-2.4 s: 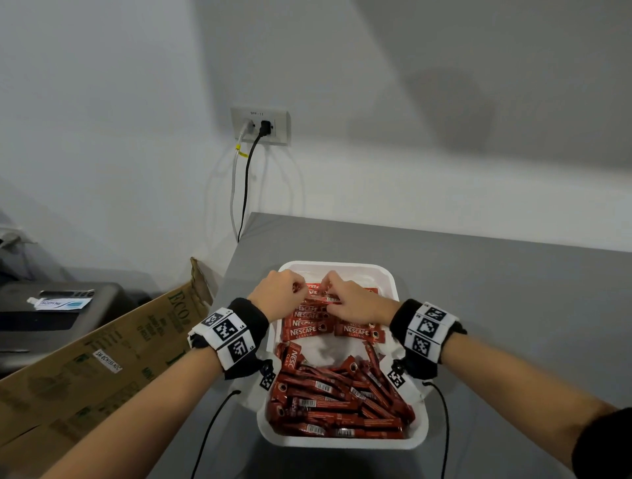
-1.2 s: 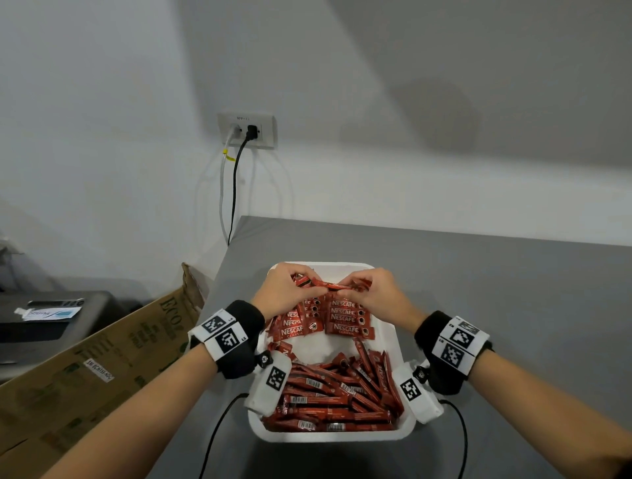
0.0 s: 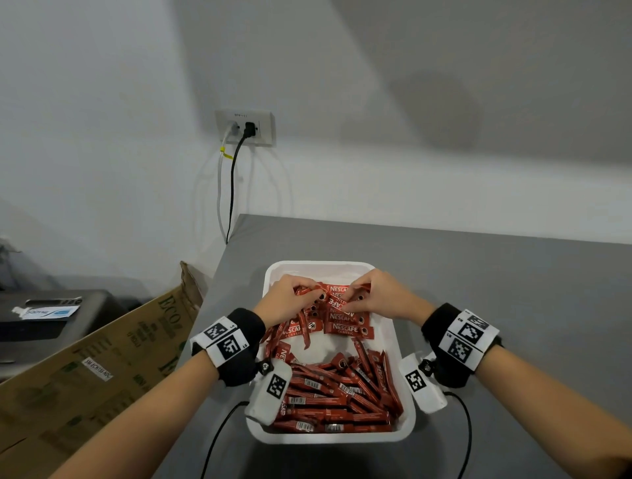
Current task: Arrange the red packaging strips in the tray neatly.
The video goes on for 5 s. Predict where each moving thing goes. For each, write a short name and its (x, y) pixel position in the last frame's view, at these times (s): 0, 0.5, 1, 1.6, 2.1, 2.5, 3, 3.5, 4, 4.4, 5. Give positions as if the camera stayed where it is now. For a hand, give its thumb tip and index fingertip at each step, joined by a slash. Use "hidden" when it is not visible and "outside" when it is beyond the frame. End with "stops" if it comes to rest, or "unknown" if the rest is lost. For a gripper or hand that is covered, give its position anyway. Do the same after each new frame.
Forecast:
red Nescafe sachet: (336, 298) (343, 275) (337, 319) (346, 332) stops
left hand: (322, 288)/(327, 295) (327, 291)/(327, 297) (311, 308)/(312, 313) (327, 323)/(326, 325) (308, 299)/(313, 307) (303, 299)/(309, 309) (307, 308)/(305, 309) (315, 307)/(317, 303) (292, 287)/(298, 294) (283, 288)/(292, 289) (282, 289)/(290, 293)
right hand: (341, 309)/(342, 302) (331, 287)/(339, 290) (354, 350)/(355, 343) (356, 329)/(364, 324) (345, 336)/(352, 320) (345, 341)/(345, 320) (349, 327)/(345, 312) (353, 331)/(350, 311) (349, 343)/(348, 317) (300, 321)/(305, 318) (291, 335)/(301, 316)

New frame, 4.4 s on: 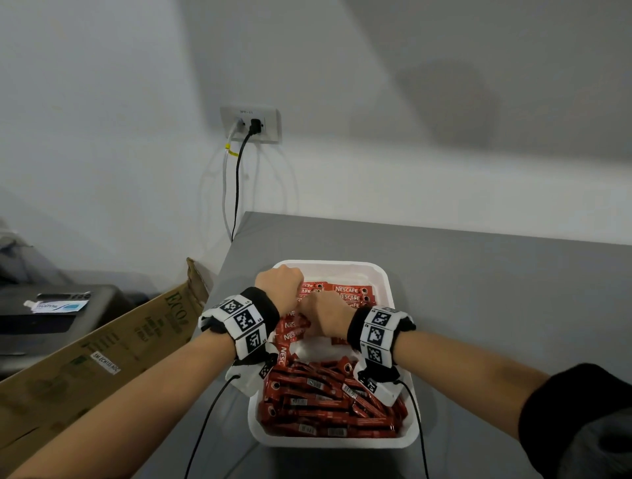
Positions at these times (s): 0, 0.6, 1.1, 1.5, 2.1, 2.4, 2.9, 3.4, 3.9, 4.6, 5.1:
bunch of red Nescafe sachets: hidden hidden hidden hidden (296, 294) (304, 307) (288, 299) (289, 294) (294, 296) (283, 293) (283, 294)
red Nescafe sachet: hidden hidden hidden hidden hidden (320, 284) (334, 287) (341, 278) (350, 278) (344, 332) (349, 345)
left hand: (287, 288)/(296, 289) (286, 289)/(295, 293) (288, 287)/(295, 293) (297, 290)/(303, 297) (310, 267)/(307, 253) (335, 291)/(330, 265) (319, 271)/(321, 283) (317, 279)/(319, 273) (318, 289)/(316, 285) (308, 283)/(307, 276) (310, 283)/(310, 278)
right hand: (304, 322)/(309, 318) (294, 335)/(305, 316) (310, 325)/(323, 309) (351, 343)/(357, 326) (333, 273)/(324, 278) (323, 272)/(326, 278) (348, 287)/(341, 279) (353, 272)/(353, 266) (350, 283)/(352, 285) (350, 332)/(347, 326) (356, 337)/(351, 331)

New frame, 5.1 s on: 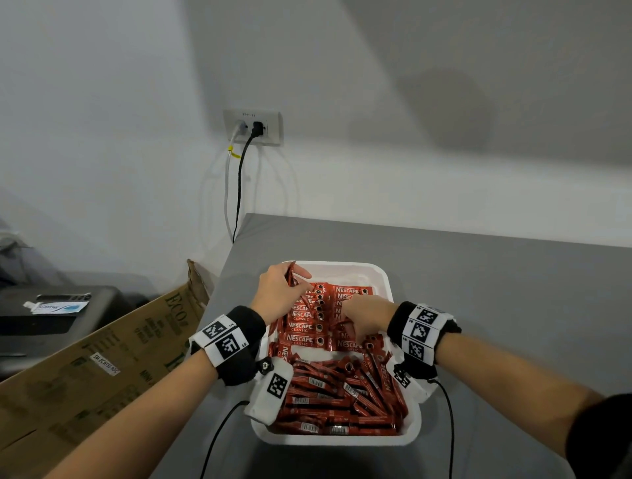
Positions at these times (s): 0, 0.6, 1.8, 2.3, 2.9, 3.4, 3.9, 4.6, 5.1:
bunch of red Nescafe sachets: (285, 294) (286, 295) (275, 295) (271, 312) (267, 312) stops
red Nescafe sachet: hidden hidden (313, 286) (310, 330) (301, 341) (299, 349) stops
small bunch of red Nescafe sachets: hidden hidden hidden hidden hidden (287, 358) (282, 349) (284, 346) (289, 342)
left hand: (312, 283)/(312, 278) (312, 282)/(312, 278) (303, 279)/(304, 269) (292, 302)/(296, 296) (289, 297)/(294, 294) (292, 297)/(295, 294) (289, 296)/(292, 293) (293, 294)/(295, 293) (287, 294)/(290, 296)
right hand: (357, 337)/(352, 331) (356, 325)/(354, 323) (322, 296)/(324, 277) (322, 328)/(322, 324) (316, 337)/(315, 320) (309, 323)/(313, 320) (273, 350)/(291, 344) (270, 370)/(281, 349) (272, 366)/(273, 349)

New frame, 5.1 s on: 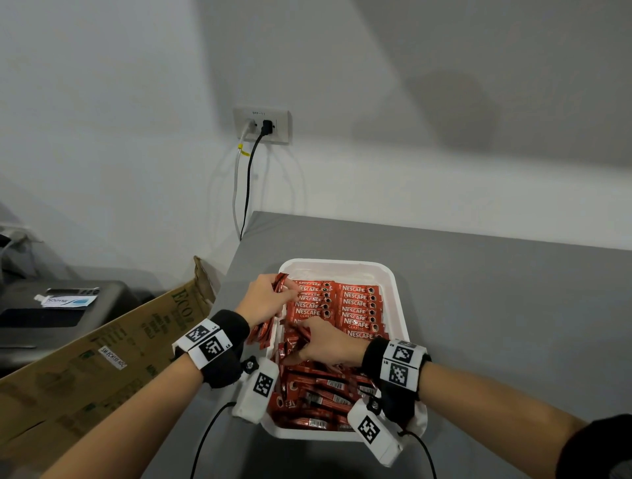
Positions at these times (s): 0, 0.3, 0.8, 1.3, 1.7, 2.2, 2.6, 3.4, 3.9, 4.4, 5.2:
bunch of red Nescafe sachets: (271, 309) (268, 323) (297, 299) (283, 303) (278, 304) (279, 303) (279, 303) (279, 305) (284, 310) (316, 333) (321, 348)
small bunch of red Nescafe sachets: (296, 339) (315, 318) (352, 282) (341, 334) (333, 345) hidden hidden hidden (355, 300) (362, 325) (368, 346)
left hand: (294, 291)/(298, 293) (306, 288)/(304, 308) (324, 302)/(324, 306) (305, 287)/(304, 296) (303, 287)/(300, 295) (299, 289)/(300, 294) (298, 289)/(300, 294) (299, 289)/(300, 295) (309, 300)/(306, 304) (323, 343)/(317, 325) (331, 380)/(322, 348)
right hand: (280, 362)/(280, 345) (293, 336)/(295, 331) (324, 284)/(327, 285) (332, 348)/(344, 342) (332, 361)/(333, 352) (302, 340)/(305, 325) (296, 353)/(305, 330) (316, 340)/(316, 328) (350, 301)/(361, 313) (359, 343)/(363, 331) (366, 357)/(375, 337)

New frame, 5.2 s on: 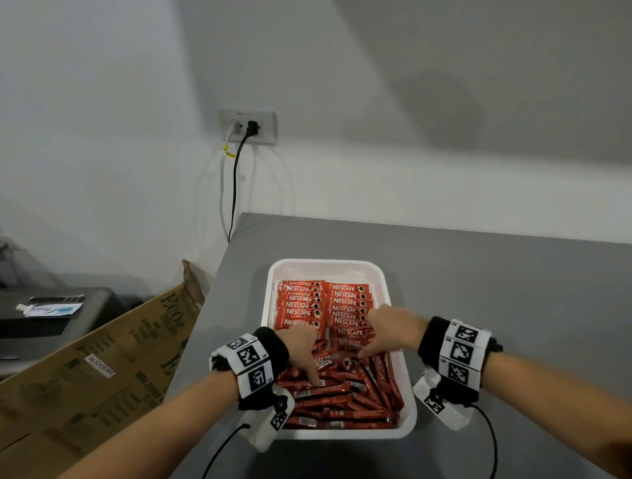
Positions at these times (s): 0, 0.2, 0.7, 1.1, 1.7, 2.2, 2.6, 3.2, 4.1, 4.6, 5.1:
bunch of red Nescafe sachets: (311, 347) (313, 351) (316, 361) (316, 361) (292, 302) (292, 307) (288, 304) (280, 303) (278, 301) (306, 257) (305, 288)
small bunch of red Nescafe sachets: (357, 343) (355, 352) (360, 358) (382, 360) (381, 289) (387, 300) (345, 338) (339, 282) (336, 298) (341, 304) (346, 310)
left hand: (321, 379)/(313, 347) (324, 389)/(316, 361) (323, 387)/(319, 356) (326, 386)/(322, 360) (313, 295)/(322, 291) (316, 293)/(326, 288) (313, 289)/(317, 289) (304, 294)/(303, 296) (303, 290)/(302, 290) (317, 239)/(321, 247) (301, 270)/(276, 252)
right hand: (355, 354)/(364, 334) (351, 373)/(364, 344) (364, 371)/(369, 347) (361, 360)/(366, 348) (361, 281)/(366, 289) (369, 290)/(373, 295) (333, 356)/(340, 344) (340, 290)/(348, 289) (323, 288)/(322, 278) (304, 295)/(298, 262) (324, 287)/(326, 282)

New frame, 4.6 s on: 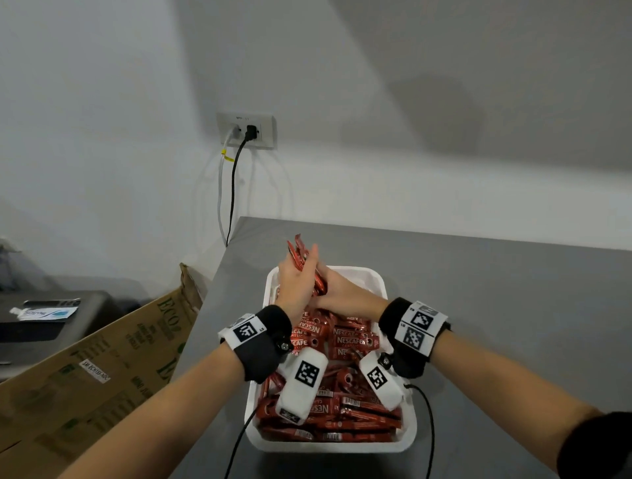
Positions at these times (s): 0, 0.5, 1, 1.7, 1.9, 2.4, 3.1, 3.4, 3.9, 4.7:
bunch of red Nescafe sachets: (304, 265) (303, 295) (310, 294) (306, 298) (306, 298) (306, 298) (306, 298) (306, 298) (306, 298) hidden
handful of red Nescafe sachets: (340, 380) (340, 380) (340, 380) (349, 381) (350, 385) (355, 391) (352, 390) (348, 388) (345, 369) (314, 289)
left hand: (316, 246)/(320, 254) (300, 277)/(274, 258) (307, 295)/(306, 286) (348, 397)/(340, 375) (345, 403)/(339, 377) (364, 425)/(363, 390) (345, 411)/(345, 385) (344, 407)/(336, 384) (346, 394)/(347, 372) (330, 286)/(328, 285)
right hand: (302, 302)/(297, 269) (323, 294)/(325, 288) (323, 302)/(337, 280) (359, 379)/(372, 367) (367, 384)/(369, 377) (362, 375)/(354, 372) (361, 415)/(345, 378) (359, 414)/(353, 379) (358, 379)/(352, 365) (301, 309)/(302, 301)

